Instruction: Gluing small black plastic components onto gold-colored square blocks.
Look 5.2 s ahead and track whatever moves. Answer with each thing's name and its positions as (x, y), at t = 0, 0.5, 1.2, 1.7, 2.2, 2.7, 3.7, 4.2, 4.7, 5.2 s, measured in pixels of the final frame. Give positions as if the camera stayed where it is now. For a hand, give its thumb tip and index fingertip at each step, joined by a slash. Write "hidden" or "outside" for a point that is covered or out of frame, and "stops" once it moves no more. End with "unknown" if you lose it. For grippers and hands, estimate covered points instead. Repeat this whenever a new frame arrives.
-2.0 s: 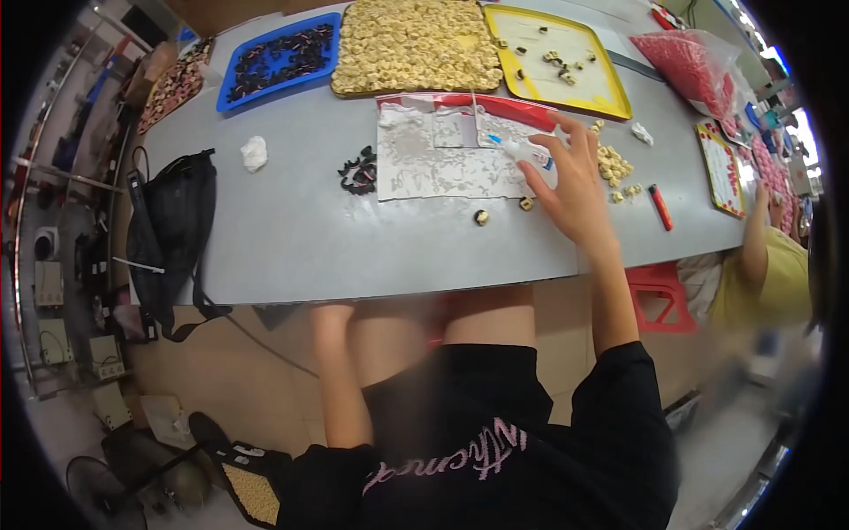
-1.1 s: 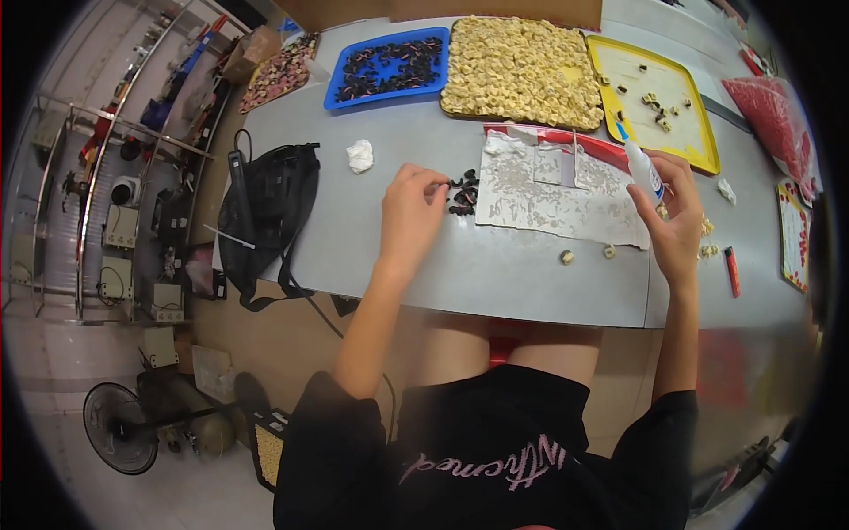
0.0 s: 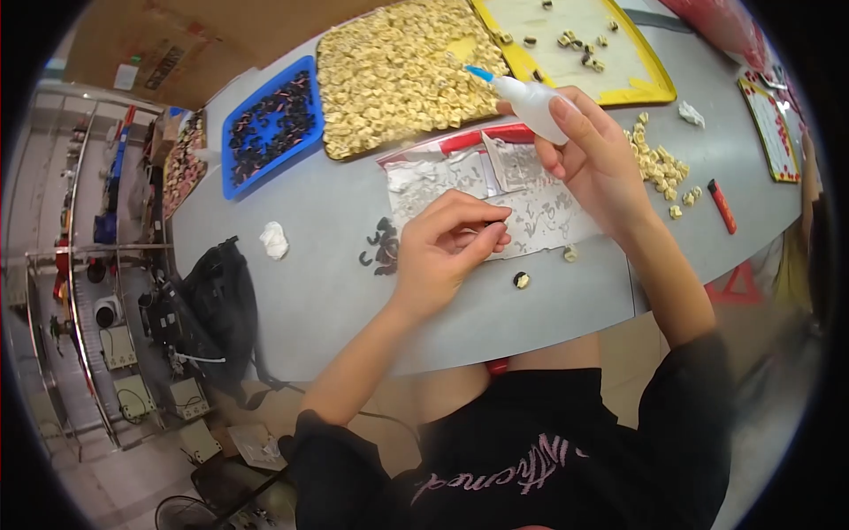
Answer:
white glue bottle with blue nozzle: (533, 106) (543, 133) (536, 149) (534, 153) (539, 149) stops
black C-shaped plastic piece: (504, 221) (494, 215) (479, 212) (481, 214) (483, 216) (483, 216) (482, 217) (482, 217) (482, 218) (492, 223)
left hand: (497, 229)/(505, 207) (493, 226)/(498, 196) (493, 226)/(461, 178) (490, 232)/(462, 185) (488, 233)/(463, 189) stops
right hand: (562, 103)/(537, 102) (570, 96)/(525, 107) (547, 117)/(530, 138) (543, 120)/(527, 142) (551, 116)/(524, 127) (551, 118)/(524, 129) (553, 116)/(527, 131) (552, 117)/(527, 130) (560, 111)/(531, 125) (553, 116)/(527, 133)

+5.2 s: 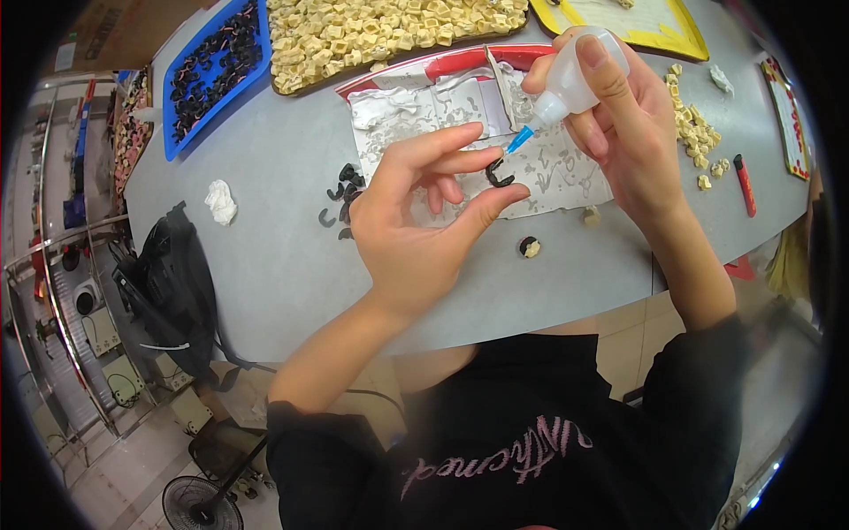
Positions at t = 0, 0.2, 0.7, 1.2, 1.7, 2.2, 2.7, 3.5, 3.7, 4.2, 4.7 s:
white glue bottle with blue nozzle: (578, 77) (580, 77) (581, 76) (583, 74) (584, 72) (599, 50) (675, 13) (592, 148) stops
black C-shaped plastic piece: (496, 174) (496, 174) (495, 173) (494, 172) (493, 171) (492, 170) (491, 161) (494, 158) (490, 149) (463, 138) (474, 158)
pale gold square block: hidden hidden hidden hidden hidden hidden hidden hidden hidden (553, 48) (517, 136)
right hand: (597, 39)/(550, 57) (598, 37)/(551, 57) (602, 35)/(554, 55) (604, 36)/(556, 51) (607, 33)/(557, 49) (641, 18)/(569, 17) (686, 31)/(672, 11) (658, 147)/(668, 131) (648, 139)/(659, 125) (562, 71)/(546, 41) (528, 143)/(514, 116)

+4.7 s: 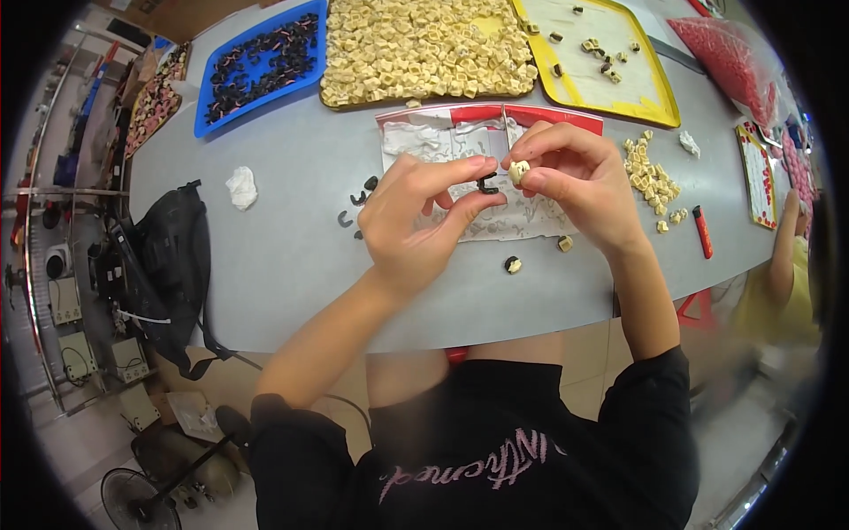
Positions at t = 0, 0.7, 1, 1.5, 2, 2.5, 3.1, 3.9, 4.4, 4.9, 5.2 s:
black C-shaped plastic piece: (486, 184) (497, 204) (504, 214) (507, 226) (522, 270) (519, 296) hidden hidden (514, 233) (505, 240) (506, 239)
pale gold square block: (519, 172) (508, 201) (515, 211) (515, 223) (531, 270) (527, 294) (523, 310) (493, 213) (524, 228) (512, 234) (512, 236)
left hand: (492, 195)/(475, 165) (501, 213)/(489, 182) (505, 220)/(493, 194) (513, 229)/(504, 207) (529, 270)/(522, 250) (518, 292)/(519, 276) (517, 318)/(509, 299) (500, 250)/(498, 197) (509, 241)/(524, 191) (498, 244)/(524, 205) (499, 245)/(521, 219)
right hand: (526, 179)/(519, 158) (517, 204)/(492, 193) (517, 214)/(491, 207) (515, 230)/(494, 221) (537, 291)/(507, 265) (550, 325)/(512, 292) (539, 338)/(511, 297) (533, 232)/(532, 193) (512, 260)/(503, 216) (501, 252)/(500, 220) (508, 245)/(502, 222)

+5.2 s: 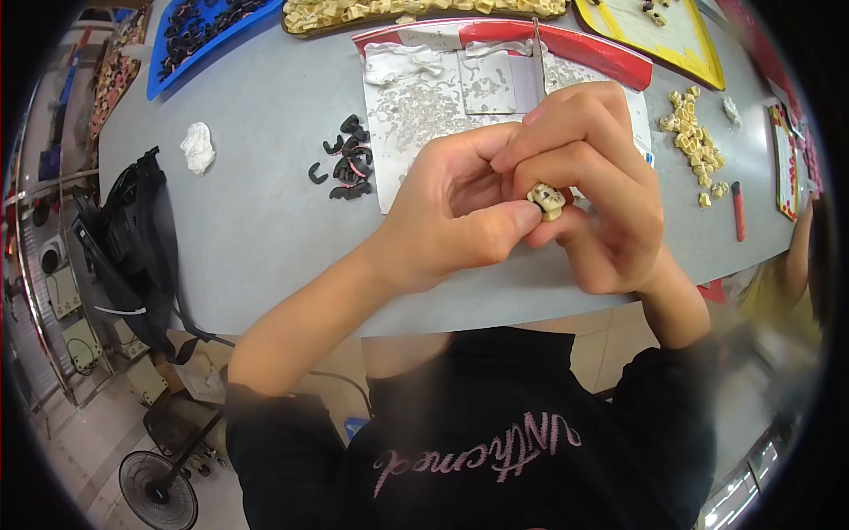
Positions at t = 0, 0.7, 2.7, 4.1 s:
pale gold square block: (547, 201) (557, 196) (546, 227) hidden
left hand: (530, 215)/(559, 178) (542, 211)/(553, 183) (549, 249)/(546, 215) (527, 232)/(540, 213)
right hand: (540, 214)/(532, 180) (530, 229)/(535, 176) (552, 277)/(526, 196) (652, 159)/(662, 135)

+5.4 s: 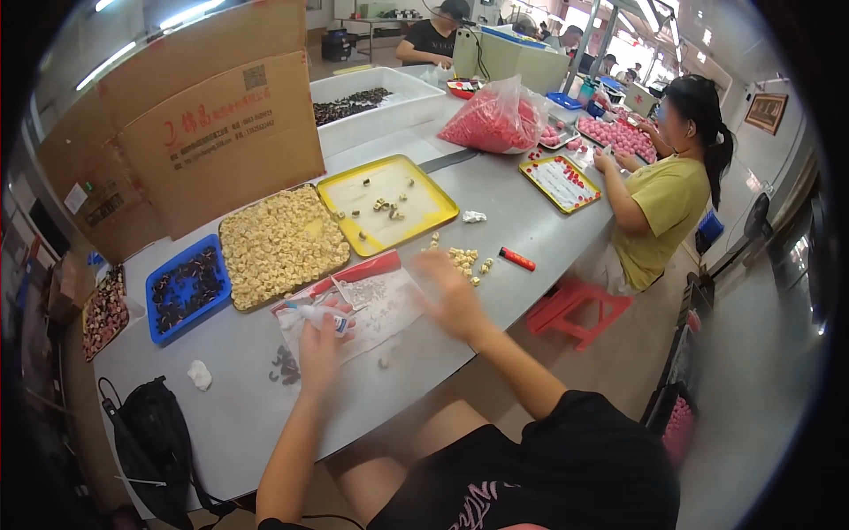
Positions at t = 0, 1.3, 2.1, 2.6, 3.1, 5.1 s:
white glue bottle with blue nozzle: (325, 318) (325, 323) (334, 333) (336, 335) hidden hidden
red lighter: (517, 258) (353, 273) (355, 284) stops
left hand: (325, 314)/(332, 302) (338, 322)/(345, 321) (348, 324)/(352, 326) (352, 327)/(353, 326) unknown
right hand: (415, 293)/(418, 266) (345, 253)/(363, 281) (349, 265)/(359, 291) stops

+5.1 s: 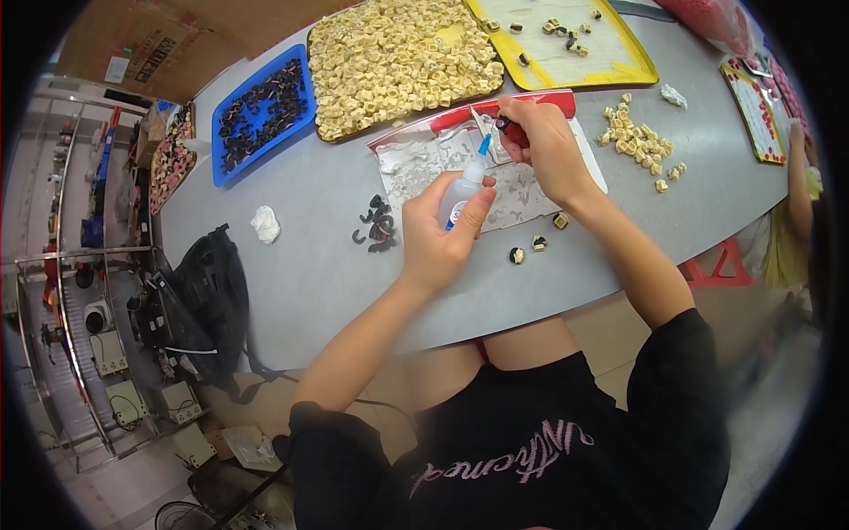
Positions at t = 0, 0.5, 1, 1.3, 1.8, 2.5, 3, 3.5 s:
white glue bottle with blue nozzle: hidden hidden (459, 193) (459, 191) (457, 166) (485, 172) (507, 151) (597, 101)
red lighter: (513, 131) (551, 93) (562, 87) (566, 81) (692, 133) (707, 169) stops
right hand: (505, 97)/(513, 142) (563, 55)/(540, 111) (575, 49)/(554, 109) (579, 43)/(555, 98) (689, 137)/(690, 120) (506, 205)/(504, 166) (502, 173)/(511, 142) (590, 106)/(596, 96)

